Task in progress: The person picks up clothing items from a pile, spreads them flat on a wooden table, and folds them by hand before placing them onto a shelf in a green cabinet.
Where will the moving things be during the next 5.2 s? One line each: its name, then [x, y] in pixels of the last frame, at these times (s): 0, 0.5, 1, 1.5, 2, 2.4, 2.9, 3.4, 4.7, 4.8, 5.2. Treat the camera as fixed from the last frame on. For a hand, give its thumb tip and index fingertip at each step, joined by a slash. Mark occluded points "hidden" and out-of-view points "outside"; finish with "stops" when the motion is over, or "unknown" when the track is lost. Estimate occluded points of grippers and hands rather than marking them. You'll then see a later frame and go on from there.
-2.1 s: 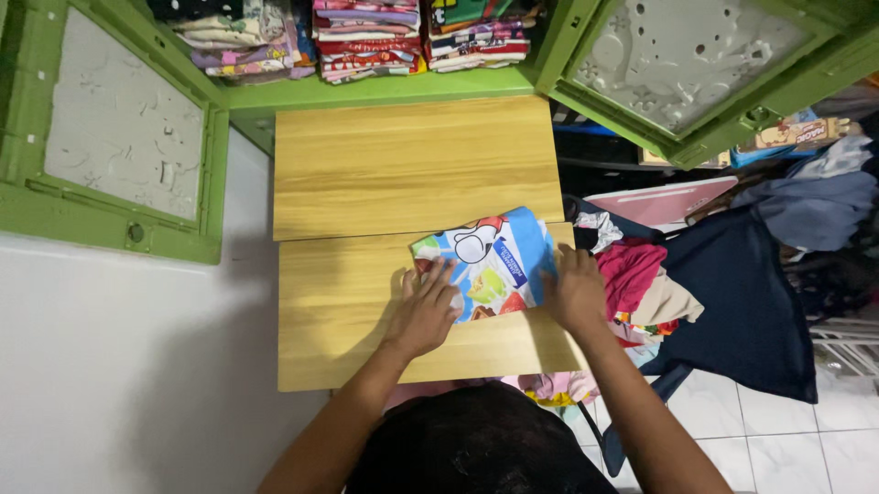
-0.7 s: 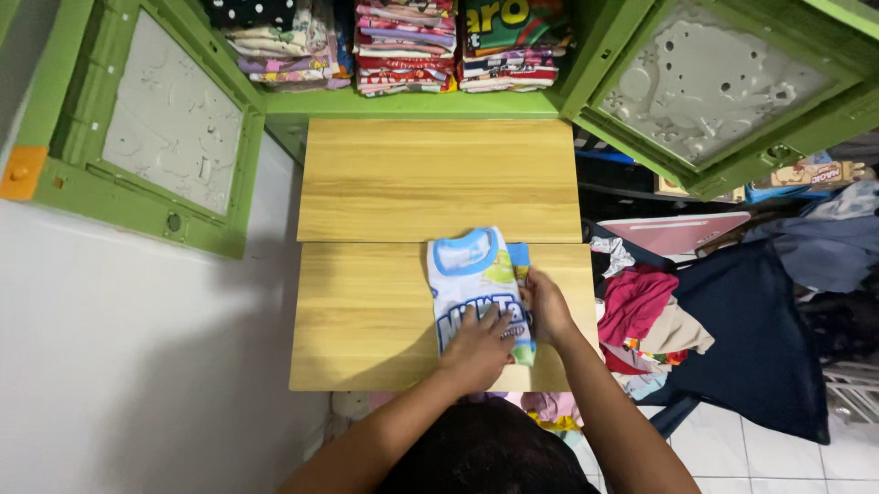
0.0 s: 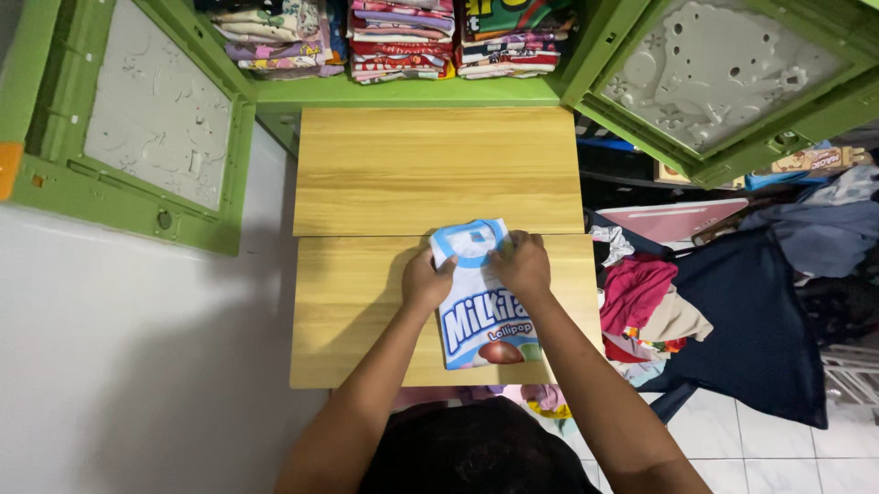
white and blue Milkita T-shirt: [485, 298] [493, 296] [491, 297] [493, 288] [484, 271] [483, 264] [513, 77] outside outside stops
left hand: [456, 260]/[449, 258] [465, 258]/[460, 244] [453, 268]/[429, 250] [466, 257]/[458, 260] [455, 251]/[456, 224] [459, 246]/[466, 212] [478, 79]/[483, 27] outside [591, 302]/[590, 276] stops
right hand: [489, 254]/[507, 241] [518, 254]/[523, 253] [526, 271]/[540, 258] [516, 261]/[515, 260] [516, 267]/[531, 227] [506, 296]/[506, 248] [555, 108]/[549, 43] outside [593, 322]/[604, 313] [589, 341]/[599, 335] [613, 354]/[615, 347]

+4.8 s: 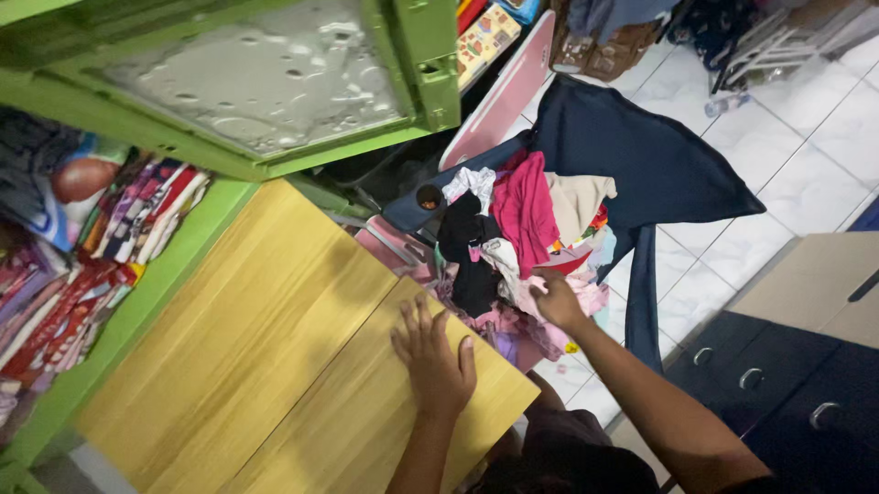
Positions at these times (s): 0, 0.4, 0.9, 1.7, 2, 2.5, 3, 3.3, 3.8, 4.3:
beige shirt with lilac sleeve and black bows: [578, 203] [578, 203] [584, 194] [616, 165] [659, 185] [403, 464] outside outside outside outside
left hand: [469, 338]/[444, 310] [471, 338]/[444, 311] [471, 340]/[446, 312] [462, 334]/[438, 307] [462, 337]/[433, 308] [368, 370]/[344, 341] [374, 427]/[369, 397] [247, 451]/[230, 454] [144, 481]/[130, 478] outside
right hand: [530, 287]/[533, 268] [563, 258]/[560, 243] [598, 204]/[599, 201] [749, 50]/[760, 35] [744, 128]/[757, 96] unknown

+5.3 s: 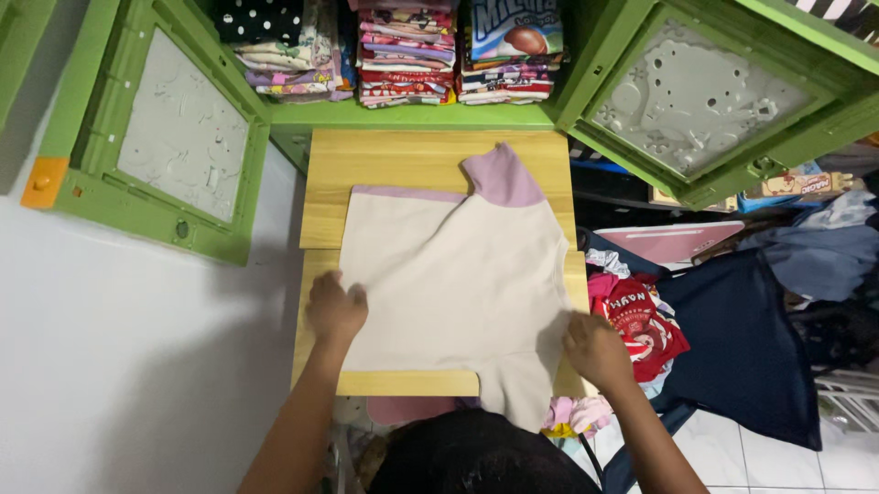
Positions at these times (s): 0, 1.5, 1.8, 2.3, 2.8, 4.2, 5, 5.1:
beige shirt with lilac sleeve and black bows: [460, 285] [447, 240] [447, 248] [452, 256] [457, 275] stops
left hand: [360, 290]/[336, 275] [404, 205]/[396, 178] [422, 235]/[403, 199] [348, 353]/[359, 328] [344, 335]/[350, 327] [402, 329]/[392, 295] [482, 286]/[481, 275] [485, 289]/[484, 281]
right hand: [565, 331]/[570, 324] [501, 203]/[516, 167] [485, 233]/[491, 199] [551, 364]/[525, 333] [561, 348]/[546, 334] [525, 335]/[531, 296] [537, 274]/[537, 258] [539, 283]/[540, 268]

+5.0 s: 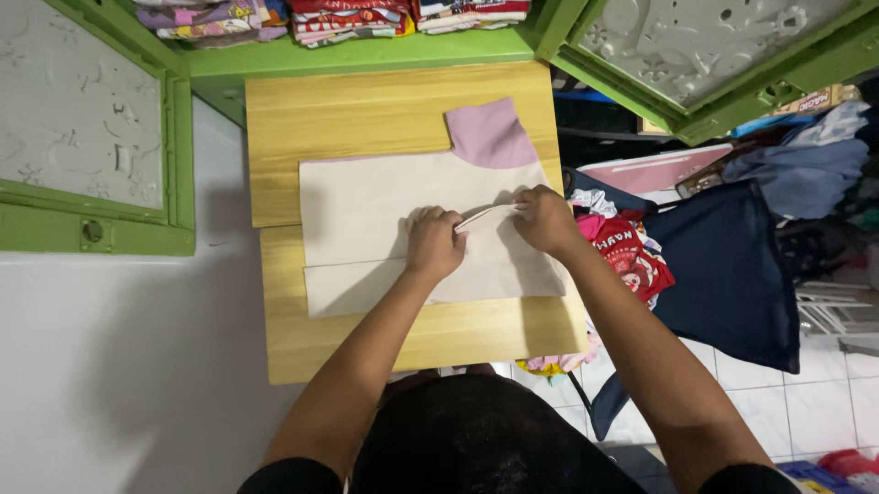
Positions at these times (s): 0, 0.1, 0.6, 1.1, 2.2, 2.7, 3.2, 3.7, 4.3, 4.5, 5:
beige shirt with lilac sleeve and black bows: [429, 226] [429, 226] [429, 229] [429, 227] [434, 220] [436, 247] [435, 248] [435, 251] [433, 251] [427, 252] [435, 252]
left hand: [460, 239]/[458, 227] [463, 243]/[462, 234] [467, 298]/[467, 285] [473, 287]/[468, 282] [335, 186]/[338, 180] [331, 249]/[343, 244] [345, 260]/[339, 244] [352, 255]/[344, 234] [476, 275]/[482, 242] [466, 270]/[467, 238] [340, 251]/[307, 251]
right hand: [518, 221]/[517, 204] [521, 231]/[522, 214] [538, 292]/[521, 279] [536, 266]/[522, 258] [535, 157]/[533, 148] [538, 261]/[520, 249] [521, 214]/[530, 214] [518, 216]/[535, 220] [520, 212]/[531, 209] [503, 223]/[518, 193] [480, 256]/[493, 215]

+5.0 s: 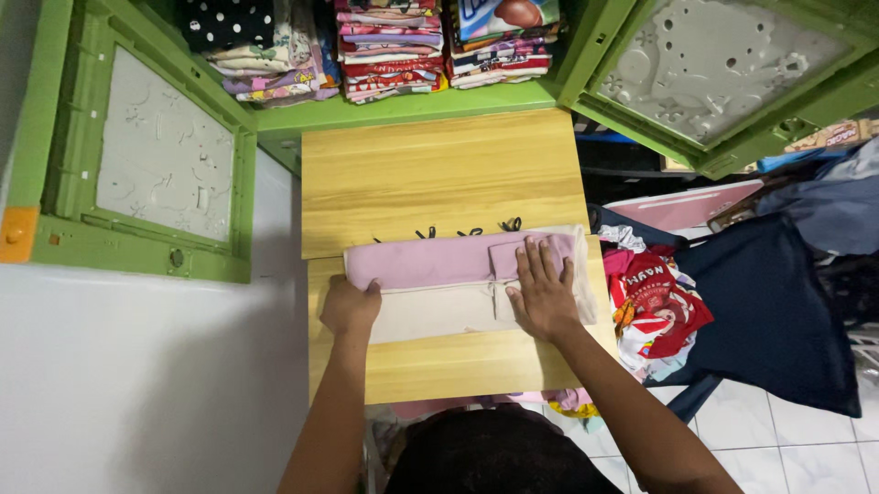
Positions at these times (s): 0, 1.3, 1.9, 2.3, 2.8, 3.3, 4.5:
beige shirt with lilac sleeve and black bows: [467, 284] [513, 275] [509, 281] [505, 279] [521, 272] [509, 276] [512, 288]
left hand: [378, 284]/[347, 284] [511, 280]/[508, 262] [493, 339]/[495, 296] [475, 304]/[468, 273] [507, 278]/[503, 270] [527, 335]/[539, 325] [485, 298]/[474, 272]
right hand: [511, 288]/[523, 249] [544, 288]/[555, 270] [562, 293]/[583, 271] [531, 311]/[548, 269] [536, 310]/[551, 273] [549, 284]/[540, 279] [538, 272]/[544, 256]

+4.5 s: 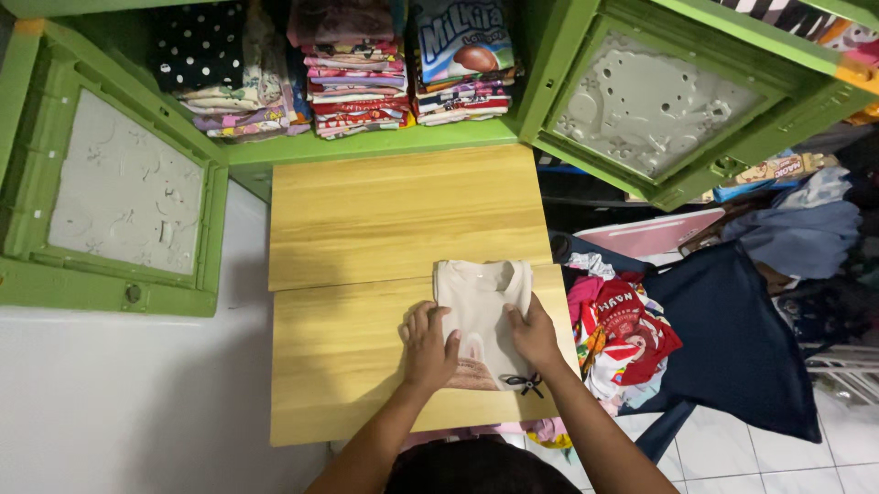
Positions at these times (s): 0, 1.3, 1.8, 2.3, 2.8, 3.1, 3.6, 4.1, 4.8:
beige shirt with lilac sleeve and black bows: [483, 324] [473, 58] [462, 49] [451, 35] [460, 38] stops
red and white garment with colorful print: [604, 360] [604, 360] [604, 360] [604, 360] [604, 360] [604, 360] [604, 360] [595, 361] [708, 337]
left hand: [456, 334]/[445, 308] [422, 265]/[418, 246] [425, 263]/[419, 242] [425, 260]/[421, 244] [431, 268]/[420, 241] [438, 285]/[423, 251] [427, 274]/[433, 263] [427, 274]/[438, 268] [432, 271]/[440, 266]
right hand: [509, 307]/[514, 291] outside outside [423, 39]/[450, 41] [479, 219]/[503, 179] [560, 366]/[574, 356] [582, 383]/[590, 379] [607, 385]/[603, 408] [699, 352]/[678, 352]

